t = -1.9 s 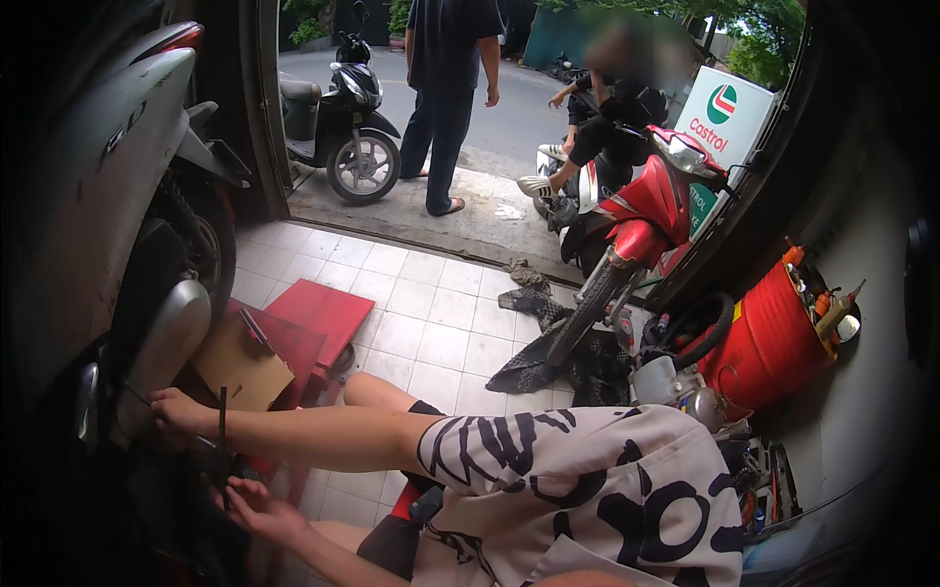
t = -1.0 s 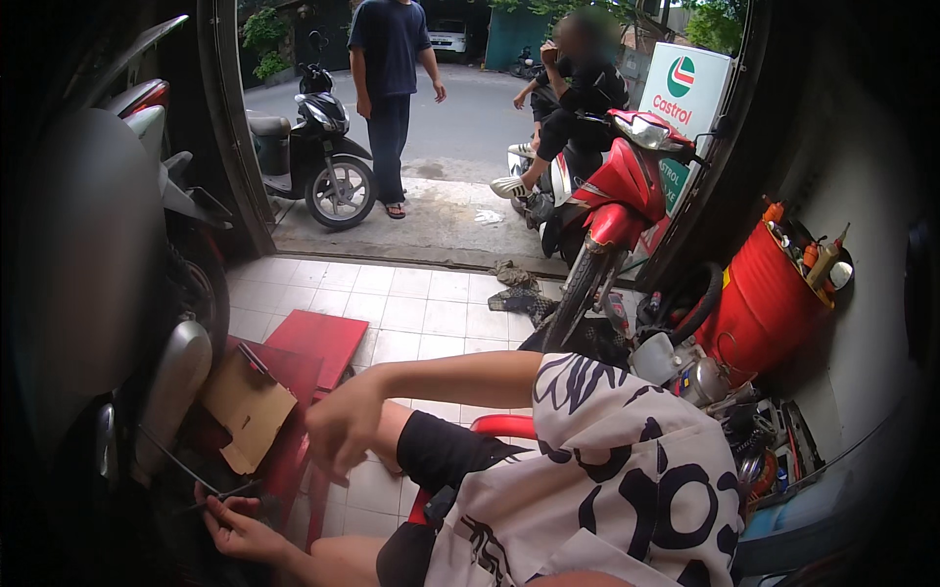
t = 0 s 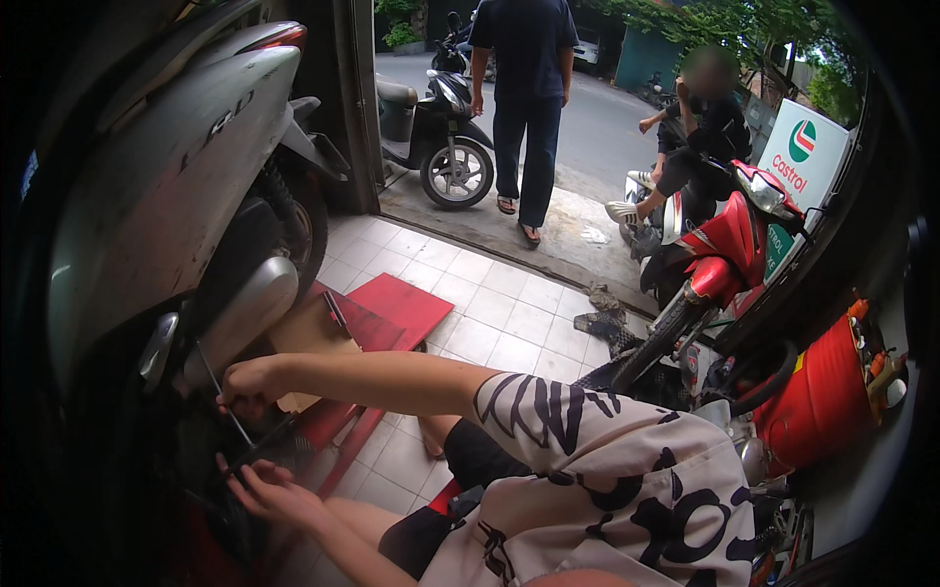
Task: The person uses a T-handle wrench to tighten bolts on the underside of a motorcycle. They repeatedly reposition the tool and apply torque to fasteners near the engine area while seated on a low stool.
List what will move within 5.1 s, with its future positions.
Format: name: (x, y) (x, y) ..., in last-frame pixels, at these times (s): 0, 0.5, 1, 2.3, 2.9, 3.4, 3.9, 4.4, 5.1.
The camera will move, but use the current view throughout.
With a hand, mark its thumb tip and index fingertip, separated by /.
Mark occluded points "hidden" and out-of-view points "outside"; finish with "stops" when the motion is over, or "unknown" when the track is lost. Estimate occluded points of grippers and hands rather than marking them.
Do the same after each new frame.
metal T-handle wrench: (229, 411) (233, 407) (235, 399) (223, 396) (234, 394) (236, 402) (216, 407) (214, 400) (220, 382)
left hand: (237, 464)/(223, 450) (283, 420)/(275, 404) (295, 430)/(273, 427) (274, 424)/(235, 414) (278, 428)/(253, 424) (281, 431)/(274, 427) (250, 436)/(240, 410) (236, 437)/(218, 418) (267, 428)/(248, 424)
right hand: (219, 404)/(226, 410) (224, 406)/(232, 408) (218, 389)/(223, 397) (222, 388)/(229, 393) (214, 367)/(217, 378) (216, 365)/(220, 379) (206, 410)/(216, 412) (205, 400)/(209, 406) (206, 361)/(210, 375)

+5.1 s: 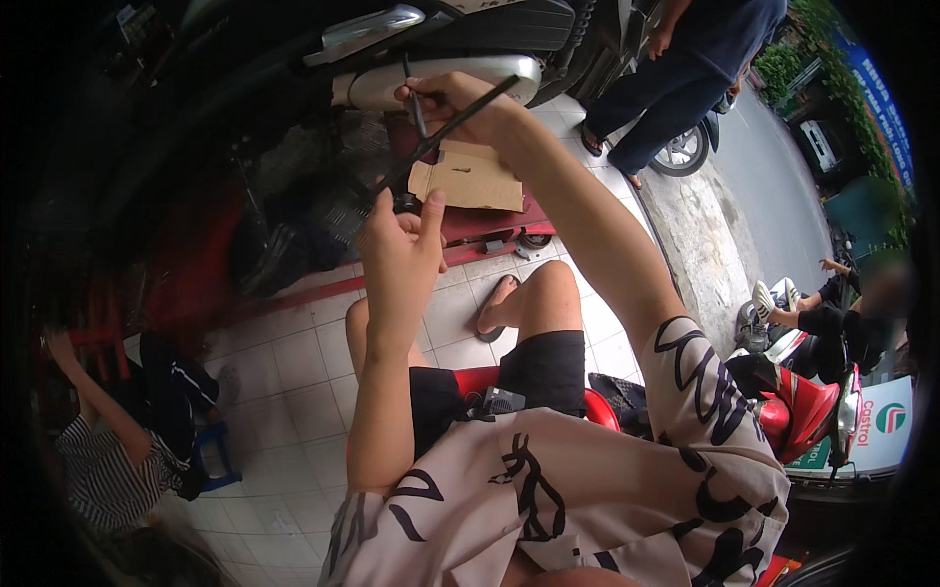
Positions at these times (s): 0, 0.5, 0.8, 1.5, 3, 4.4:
metal T-handle wrench: (417, 112) (418, 134) (394, 121) (397, 133) (470, 143) (546, 218)
left hand: (449, 191)/(410, 172) (459, 192)/(440, 177) (419, 158)/(407, 122) (379, 189)/(419, 188) (522, 203)/(491, 208) (488, 200)/(482, 202)
right hand: (408, 86)/(402, 100) (411, 96)/(405, 110) (383, 92)/(377, 104) (391, 100)/(382, 106) (466, 132)/(456, 143) (547, 228)/(532, 219)

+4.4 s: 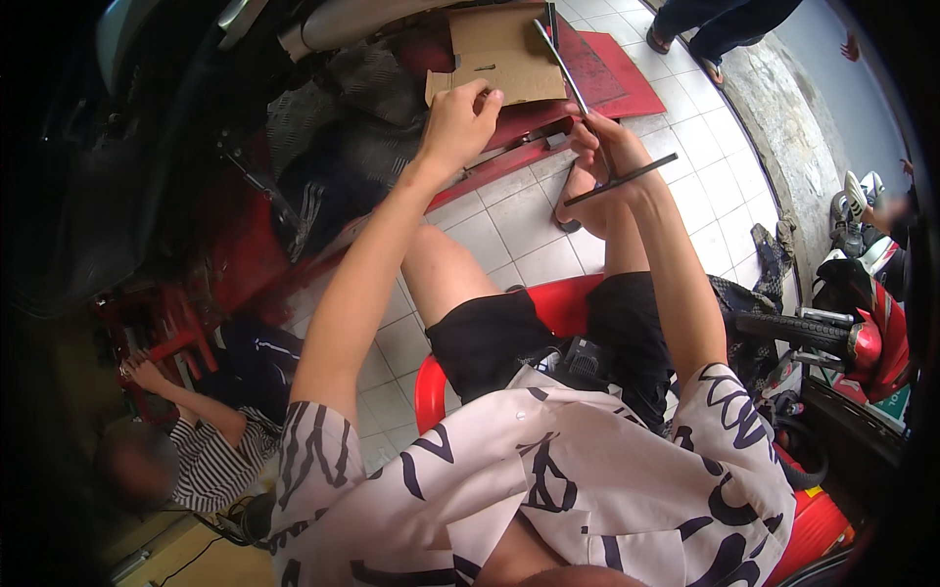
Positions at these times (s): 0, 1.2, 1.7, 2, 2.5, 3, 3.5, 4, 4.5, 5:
metal T-handle wrench: (580, 103) (570, 203) (574, 240) (583, 227) (506, 309) (496, 357) (493, 369) (507, 358) (498, 356) (521, 363)
small metal bolt: (486, 66) (497, 85) (494, 78) (519, 86) (408, 224) (366, 264) (348, 260) (379, 233) (395, 216) (508, 219)
left hand: (501, 97)/(497, 101) (493, 85)/(499, 82) (511, 105)/(509, 95) (559, 138)/(524, 93) (444, 246)/(421, 220) (420, 298)/(383, 265) (403, 295)/(367, 264) (460, 298)/(399, 241) (459, 292)/(409, 230) (521, 313)/(498, 239)
right hand: (584, 115)/(563, 106) (607, 287)/(583, 231) (603, 343)/(580, 271) (597, 337)/(591, 255) (541, 384)/(530, 321) (533, 431)/(531, 355) (528, 445)/(527, 368) (524, 435)/(533, 358) unknown

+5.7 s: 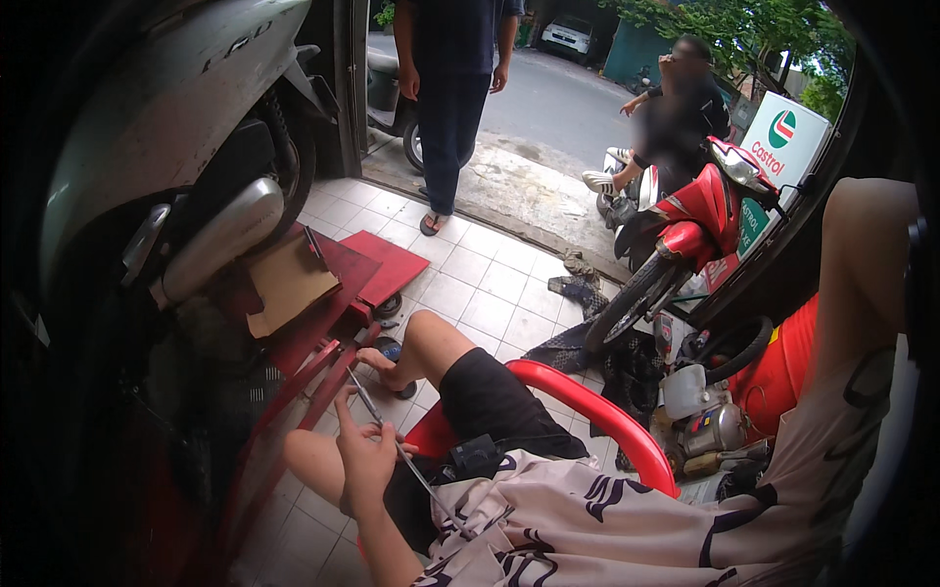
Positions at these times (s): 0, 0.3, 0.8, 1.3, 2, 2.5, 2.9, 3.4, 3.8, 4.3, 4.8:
metal T-handle wrench: (405, 459) (414, 459) (425, 459) (437, 474) (401, 480) (381, 384) (258, 279) (258, 252) (256, 248) (246, 249) (257, 241)
small metal bolt: (350, 371) (353, 360) (328, 362) (367, 358) (293, 392) (287, 302) (206, 220) hidden hidden hidden hidden
left hand: (388, 431)/(357, 393) (383, 427)/(345, 383) (381, 410)/(337, 375) (409, 417)/(376, 381) (300, 403)/(304, 398) (287, 311)/(296, 306) (204, 228)/(216, 222) (205, 218)/(214, 214) (205, 216)/(213, 214) (215, 232)/(227, 226) (254, 259)/(258, 246)
right hand: (579, 111)/(580, 105) (618, 355)/(574, 354) (538, 486)/(533, 485) (517, 557)/(501, 562) (512, 538)/(501, 538) (481, 465)/(470, 452) (307, 340)/(302, 325) (289, 290)/(288, 278) (287, 283)/(284, 272) (274, 281)/(273, 269) (296, 249)/(302, 210)

